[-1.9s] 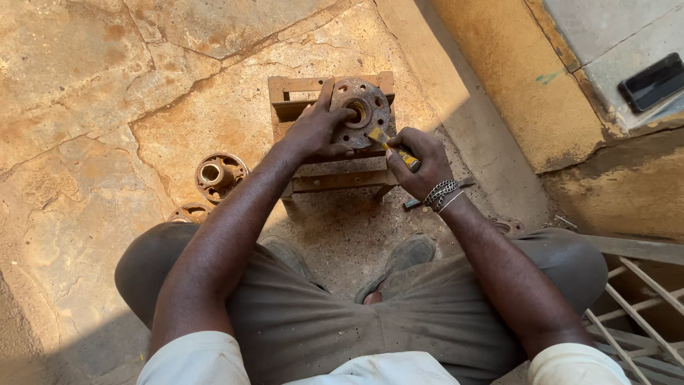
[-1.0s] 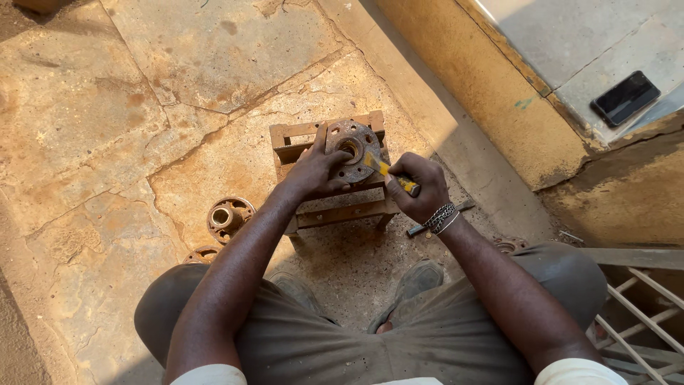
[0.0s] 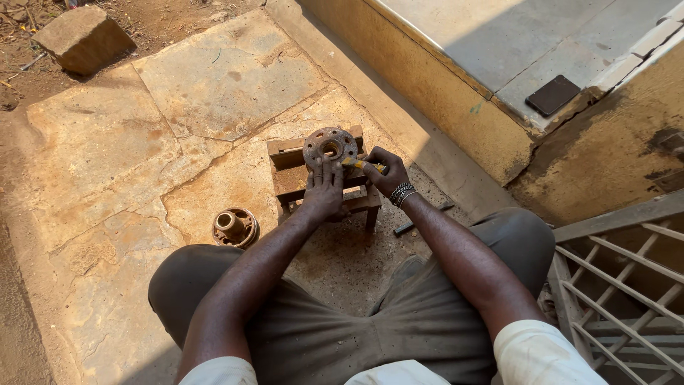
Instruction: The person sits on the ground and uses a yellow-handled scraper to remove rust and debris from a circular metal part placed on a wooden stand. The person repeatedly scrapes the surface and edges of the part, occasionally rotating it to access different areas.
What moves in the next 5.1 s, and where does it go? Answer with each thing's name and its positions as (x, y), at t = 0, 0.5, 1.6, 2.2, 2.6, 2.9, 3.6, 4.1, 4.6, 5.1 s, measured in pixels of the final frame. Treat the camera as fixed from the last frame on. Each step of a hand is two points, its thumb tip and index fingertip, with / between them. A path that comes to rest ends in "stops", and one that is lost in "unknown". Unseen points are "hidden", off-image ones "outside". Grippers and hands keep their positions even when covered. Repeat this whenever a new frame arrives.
yellow metal chisel: (363, 166) (359, 156) (342, 150) (359, 138) (345, 148) (344, 152) (352, 143) (347, 151) (351, 150) (353, 146)
left hand: (350, 212)/(338, 163) (333, 242)/(345, 200) (300, 226)/(313, 173) (304, 231)/(314, 176) (312, 229)/(314, 173) (312, 230)/(315, 175) (314, 230)/(316, 175) (314, 231)/(318, 173) (313, 232)/(327, 178) (311, 220)/(326, 177)
right hand: (365, 164)/(368, 164) (352, 160)/(352, 152) (331, 154)/(339, 145) (346, 144)/(351, 135) (339, 150)/(342, 143) (338, 153)/(343, 148) (339, 146)/(344, 142) (339, 156)/(343, 149) (338, 153)/(343, 147) (341, 150)/(346, 145)

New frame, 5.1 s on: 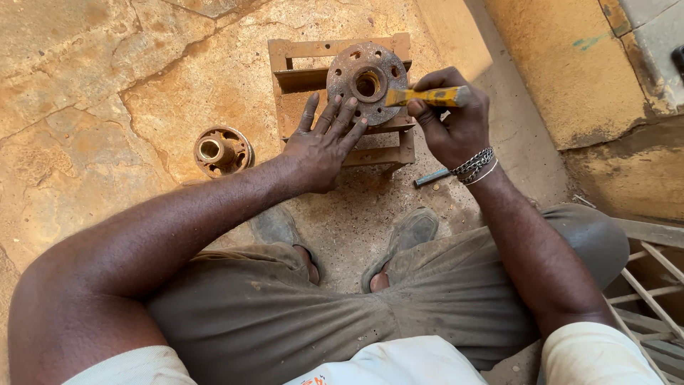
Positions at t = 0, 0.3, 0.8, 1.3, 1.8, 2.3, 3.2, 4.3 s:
yellow metal chisel: (427, 97) (435, 90) (414, 104) (419, 110) (426, 102) (413, 107) (404, 114) (407, 117)
left hand: (332, 177)/(361, 119) (331, 162)/(361, 120) (335, 155)/(364, 119) (338, 157)/(364, 120) (332, 166)/(361, 126) (336, 167)/(368, 123) (350, 144)/(361, 129) (348, 140)/(337, 139)
right hand: (406, 100)/(415, 93) (412, 94)/(423, 87) (402, 110)/(412, 102) (401, 106)/(411, 97) (403, 109)/(415, 97) (393, 116)/(406, 106) (392, 122)/(401, 111) (381, 123)/(390, 109)

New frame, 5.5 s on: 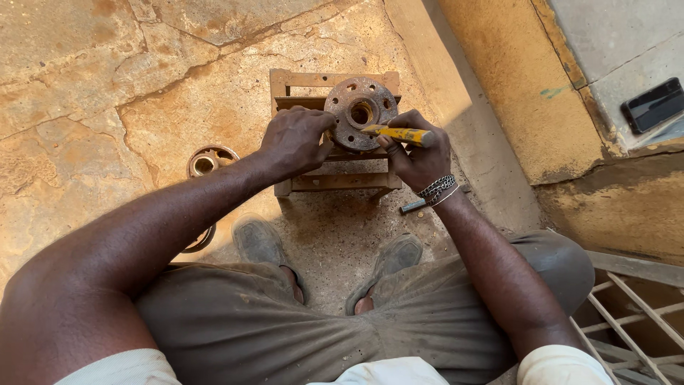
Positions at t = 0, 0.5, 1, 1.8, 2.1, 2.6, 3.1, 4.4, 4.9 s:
yellow metal chisel: (398, 134) (410, 132) (433, 112) (388, 135) (398, 114) (410, 103) (402, 127) (406, 112) (511, 124)
rusty round metal flange with holes: (360, 113) (358, 113) (360, 110) (359, 108) (360, 108) (362, 106) (369, 110) (391, 142) (391, 142)
left hand: (327, 144)/(328, 134) (335, 197)/(363, 176) (297, 157)/(308, 108) (305, 154)/(330, 108) (312, 159)/(332, 105) (314, 162)/(331, 107) (314, 156)/(341, 101) (258, 365)/(257, 351) (215, 273)/(218, 264)
right hand: (376, 139)/(387, 127) (393, 123)/(400, 121) (430, 110)/(429, 107) (381, 129)/(387, 125) (388, 108)/(393, 108) (396, 103)/(397, 103) (391, 112)/(396, 115) (393, 120)/(405, 109) (535, 106)/(503, 102)

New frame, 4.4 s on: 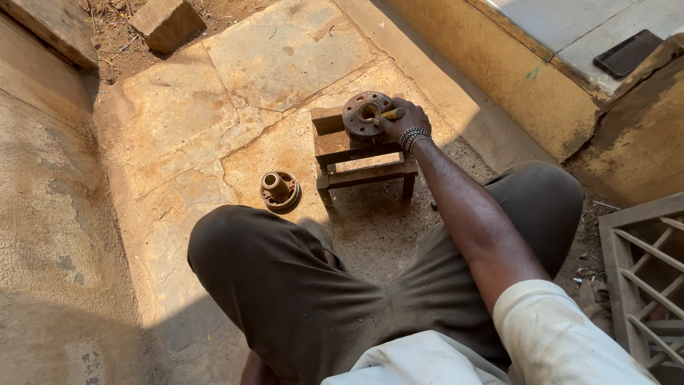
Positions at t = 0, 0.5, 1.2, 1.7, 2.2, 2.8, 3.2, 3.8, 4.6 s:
yellow metal chisel: (387, 115) (425, 83) (392, 36) (379, 70) (377, 66) (389, 66) (381, 78) (388, 81) (380, 78)
left hand: (292, 341)/(293, 336) (261, 249)/(263, 246) (354, 102)/(342, 91) (361, 134)/(347, 111) (362, 136)/(350, 115) (360, 141)/(350, 108) (361, 142)/(351, 105) (362, 140)/(353, 112) (363, 139)/(352, 114)
right hand: (378, 121)/(386, 114) (425, 64)/(422, 76) (399, 25)/(416, 15) (365, 72)/(376, 66) (360, 68)/(373, 63) (369, 68)/(382, 65) (372, 75)/(384, 71) (377, 78)/(387, 74) (369, 77)/(380, 73)

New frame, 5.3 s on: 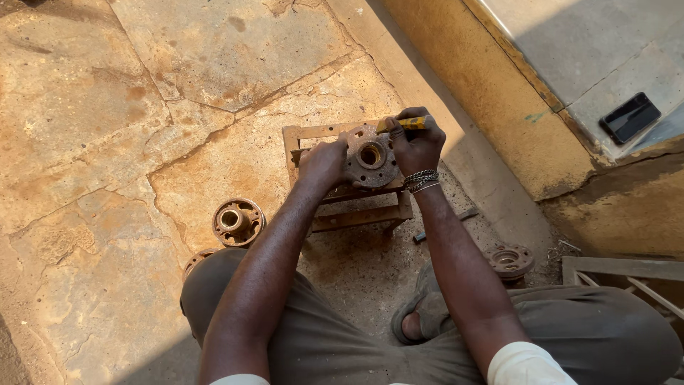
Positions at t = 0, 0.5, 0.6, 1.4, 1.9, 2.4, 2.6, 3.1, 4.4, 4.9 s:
yellow metal chisel: (401, 125) (397, 126) (382, 131) (389, 118) (382, 121) (381, 126) (384, 129) (376, 128) (395, 118) (399, 121)
rusty round metal flange with holes: (371, 156) (371, 155) (368, 161) (392, 161) stops
left hand: (357, 184)/(342, 150) (357, 177)/(344, 144) (361, 164)/(355, 135) (402, 130)/(391, 113) (393, 124)/(386, 113) (394, 128)/(389, 119) (396, 132)/(387, 123) (385, 128)/(378, 122) (408, 128)/(400, 121) (402, 128)/(399, 121)
right hand: (386, 119)/(398, 119) (376, 126)/(391, 125) (365, 138)/(383, 130) (493, 313)/(465, 248) (502, 296)/(470, 243) (459, 247)/(440, 206) (458, 284)/(427, 241) (473, 299)/(435, 249) (477, 284)/(443, 237) (480, 284)/(449, 235)

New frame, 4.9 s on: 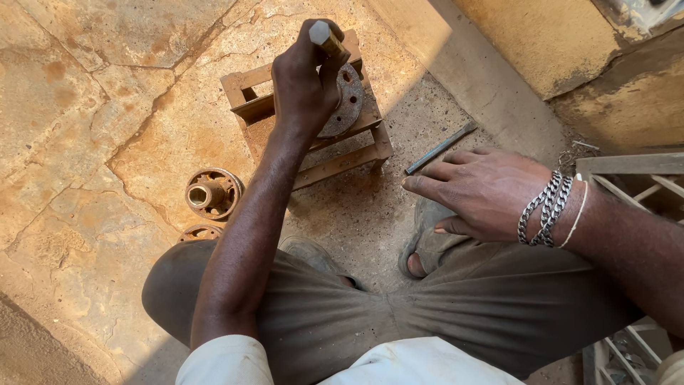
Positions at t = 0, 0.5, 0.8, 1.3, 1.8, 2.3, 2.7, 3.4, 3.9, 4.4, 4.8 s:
yellow metal chisel: (332, 47) (324, 58) (329, 56) (340, 59) (321, 52) (344, 63) (341, 71) (318, 88) (267, 92) (273, 78) (293, 83)
left hand: (340, 56)/(332, 48) (335, 57)/(329, 52) (335, 60)/(331, 56) (338, 62)/(334, 56) (343, 61)/(329, 44) (346, 67)/(344, 60) (343, 73)/(339, 71) (333, 87)/(326, 77) (288, 92)/(279, 80) (293, 83)/(287, 74) (298, 77)/(294, 76)
right hand: (438, 233)/(405, 181) (436, 226)/(404, 173) (435, 224)/(404, 172) (434, 218)/(405, 170) (436, 215)/(409, 170) (434, 212)/(396, 154) (433, 212)/(397, 153) (408, 165)/(388, 105) (360, 79)/(362, 56) (362, 89)/(358, 62) (362, 92)/(356, 64)

